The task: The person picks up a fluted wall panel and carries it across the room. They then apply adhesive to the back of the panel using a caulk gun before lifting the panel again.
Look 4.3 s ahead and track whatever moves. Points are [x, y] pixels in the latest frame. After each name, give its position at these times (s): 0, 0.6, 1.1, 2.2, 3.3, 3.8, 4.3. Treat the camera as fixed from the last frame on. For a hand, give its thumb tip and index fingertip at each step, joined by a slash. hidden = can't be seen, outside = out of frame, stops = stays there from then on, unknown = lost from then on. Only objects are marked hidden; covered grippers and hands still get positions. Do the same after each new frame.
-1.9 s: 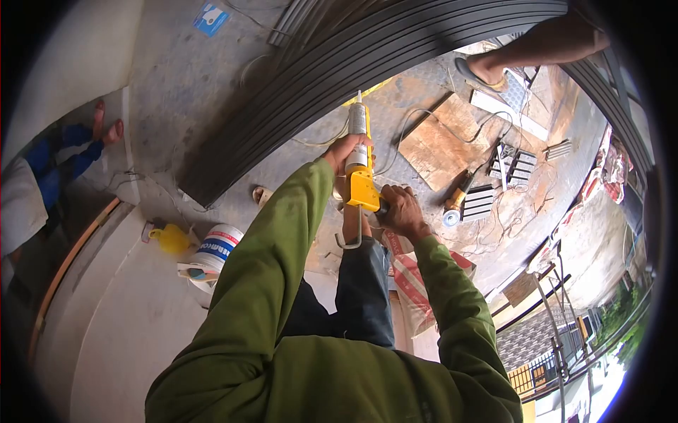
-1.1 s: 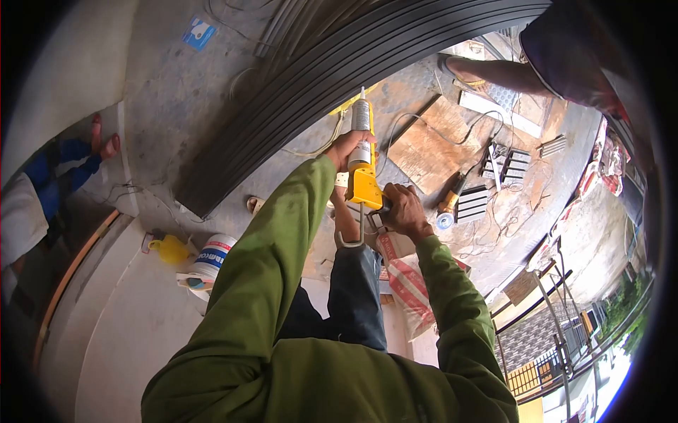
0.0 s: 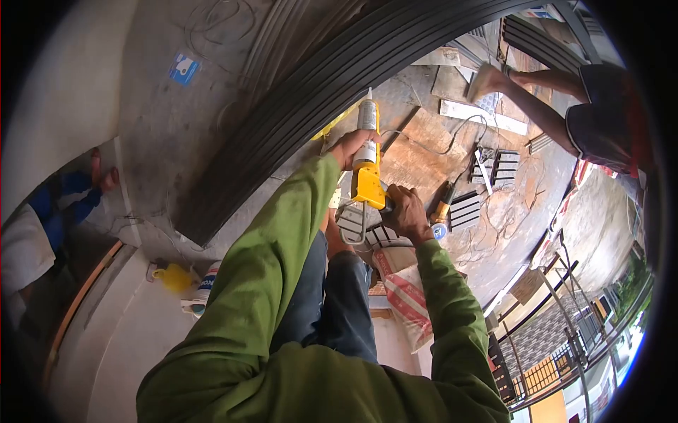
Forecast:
yellow caulk gun with white adhesive cartridge: [367, 162] [392, 139] [407, 125] [436, 99] [469, 69] [483, 63] [496, 54]
left hand: [380, 136]/[379, 140] [406, 117]/[404, 120] [421, 105]/[418, 108] unknown
right hand: [383, 204]/[390, 197] [407, 183]/[414, 178] [420, 169]/[428, 165] [445, 144]/[454, 139] [481, 108]/[489, 107] [494, 104]/[500, 102] [507, 94]/[513, 91]

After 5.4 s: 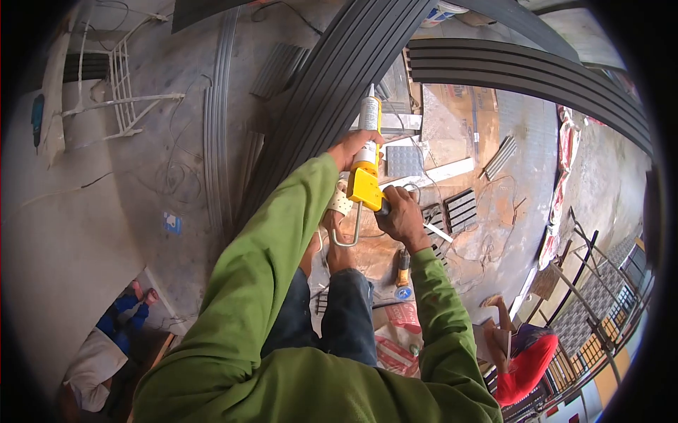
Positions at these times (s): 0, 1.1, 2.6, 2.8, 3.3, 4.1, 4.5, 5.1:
yellow caulk gun with white adhesive cartridge: [367, 160] [370, 152] [419, 88] [423, 81] [431, 67] [434, 61] [457, 40] [475, 49]
left hand: [383, 137]/[380, 141] [387, 132]/[383, 133] [435, 67]/[428, 73] [438, 60]/[431, 66] [448, 47]/[440, 53] [446, 48]/[441, 56] [466, 26]/[460, 34] [481, 30]/[469, 35]
right hand: [378, 204]/[385, 195] [380, 202]/[387, 190] [432, 139]/[439, 129] [436, 132]/[442, 122] [445, 115]/[451, 107] [453, 110]/[457, 91] [477, 85]/[478, 64] [507, 97]/[501, 75]

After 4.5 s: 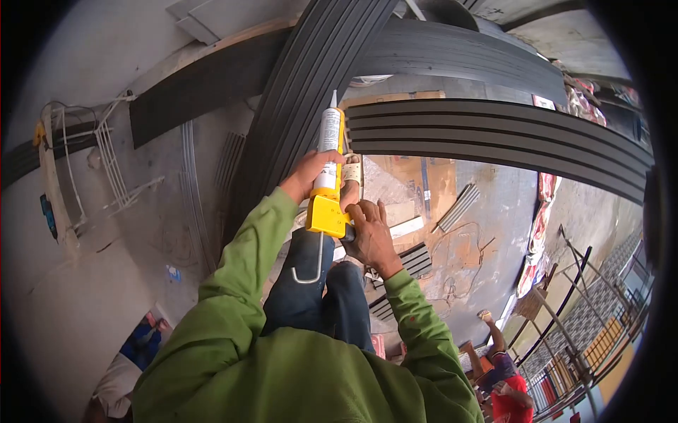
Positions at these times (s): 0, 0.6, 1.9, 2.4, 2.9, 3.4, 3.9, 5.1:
yellow caulk gun with white adhesive cartridge: [327, 181] [348, 186] [367, 158] [380, 140] [393, 116] [406, 91] [418, 70] [388, 74]
left hand: [341, 156]/[342, 159] [357, 158]/[353, 157] [377, 128]/[372, 133] [386, 107]/[381, 112] [401, 85]/[394, 90] [414, 62]/[407, 68] [426, 41]/[418, 47] [401, 65]/[396, 61]
right hand: [343, 233]/[348, 206] [371, 245]/[373, 215] [400, 215]/[402, 197] [413, 196]/[412, 176] [424, 171]/[425, 154] [433, 144]/[440, 132] [443, 119]/[448, 108] [438, 62]/[441, 45]

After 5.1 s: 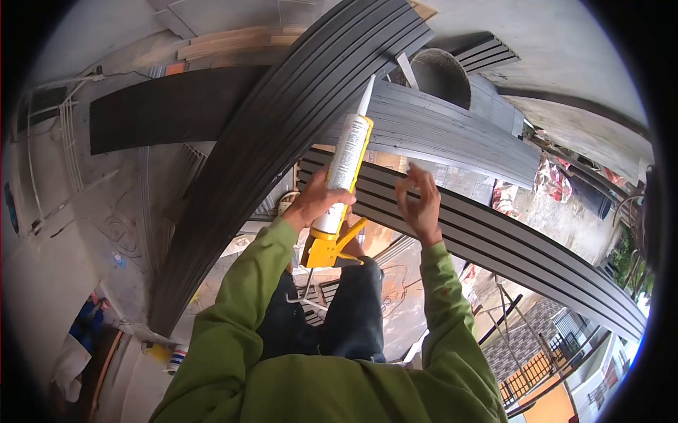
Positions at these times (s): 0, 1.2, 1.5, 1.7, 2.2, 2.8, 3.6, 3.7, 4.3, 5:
yellow caulk gun with white adhesive cartridge: [338, 197] [409, 186] [417, 183] [417, 177] [417, 174] [412, 173] [433, 153] [436, 149] [443, 139] [447, 131]
left hand: [354, 196]/[354, 176] [425, 181]/[418, 169] [436, 168]/[425, 156] [435, 159]/[423, 147] [436, 158]/[423, 146] [431, 156]/[419, 146] [453, 134]/[438, 125] [454, 132]/[440, 121] [462, 120]/[448, 110] [467, 114]/[455, 106]
right hand: [397, 182]/[411, 160] [467, 204]/[454, 156] [430, 242]/[432, 196] [428, 237]/[435, 193] [423, 233]/[432, 194] [423, 226]/[430, 196] [436, 208]/[444, 181] [439, 203]/[448, 176] [448, 190]/[454, 166] [449, 184]/[457, 159]

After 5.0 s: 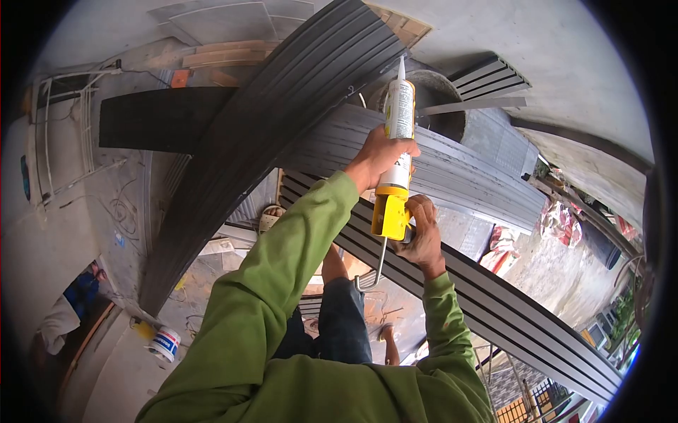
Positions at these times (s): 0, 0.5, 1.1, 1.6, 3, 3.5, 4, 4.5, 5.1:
yellow caulk gun with white adhesive cartridge: [395, 169] [350, 156] [332, 89] [331, 88] [286, 142] [271, 165] [257, 184] [242, 203] [228, 220]
left hand: [419, 149]/[410, 139] [369, 133]/[361, 121] [353, 60]/[350, 59] [351, 57]/[349, 58] [290, 113]/[294, 108] [269, 139]/[274, 133] [251, 160]/[257, 155] [233, 179]/[240, 170] [215, 197]/[224, 192]
right hand: [392, 228]/[406, 201] [359, 236]/[375, 183] [345, 155]/[353, 119] [341, 150]/[349, 121] [311, 201]/[309, 174] [302, 218]/[296, 196] [293, 234]/[286, 212] [279, 249]/[268, 227] [267, 259]/[252, 240]

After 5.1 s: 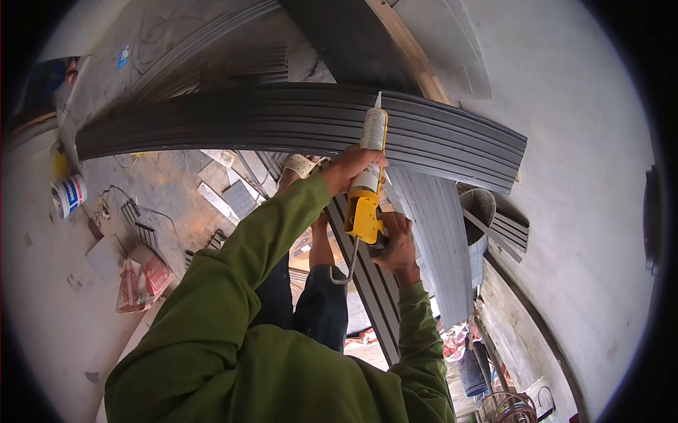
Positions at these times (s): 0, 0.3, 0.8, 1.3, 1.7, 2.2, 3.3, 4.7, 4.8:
yellow caulk gun with white adhesive cartridge: [368, 182] [351, 180] [320, 174] [295, 168] [271, 163] [249, 158] [219, 155] [153, 157] [151, 158]
left hand: [385, 160]/[381, 158] [369, 157]/[366, 156] [332, 147]/[332, 149] [300, 140]/[304, 143] [274, 136]/[279, 139] [248, 131]/[255, 135] [201, 143]/[217, 141] [142, 152]/[151, 149] [142, 152]/[149, 150]
right hand: [371, 238]/[379, 217] [361, 236]/[368, 215] [340, 227]/[343, 206] [320, 217]/[322, 197] [299, 208]/[298, 189] [284, 194]/[276, 178] [257, 177]/[246, 165] [175, 175]/[166, 167] [171, 175]/[163, 166]

